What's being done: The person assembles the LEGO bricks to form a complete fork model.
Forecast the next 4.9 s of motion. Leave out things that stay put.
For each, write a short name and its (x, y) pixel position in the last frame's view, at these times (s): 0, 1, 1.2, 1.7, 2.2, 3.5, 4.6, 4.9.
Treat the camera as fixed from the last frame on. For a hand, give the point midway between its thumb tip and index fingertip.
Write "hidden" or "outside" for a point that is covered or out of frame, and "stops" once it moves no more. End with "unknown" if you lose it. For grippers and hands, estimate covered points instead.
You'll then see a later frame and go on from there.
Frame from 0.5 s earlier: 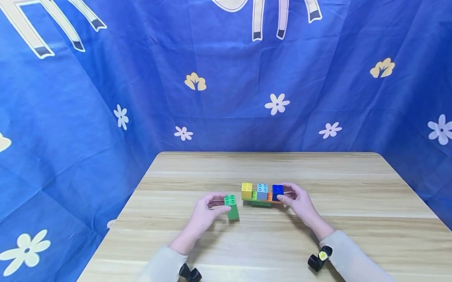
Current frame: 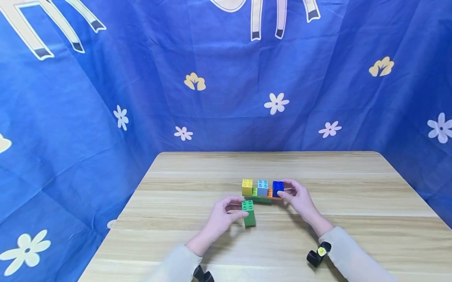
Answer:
green LEGO brick stack: (249, 214) (261, 217) stops
multicolored three-pronged LEGO fork head: (263, 192) (261, 191) (261, 190) (262, 189) (261, 188) (260, 192) (262, 201) (263, 201)
left hand: (234, 207) (248, 212) (246, 210) (228, 196) (227, 188) (225, 187) (227, 195) (227, 196)
right hand: (268, 188) (266, 187) (267, 186) (268, 185) (267, 184) (270, 185) (274, 194) (274, 196)

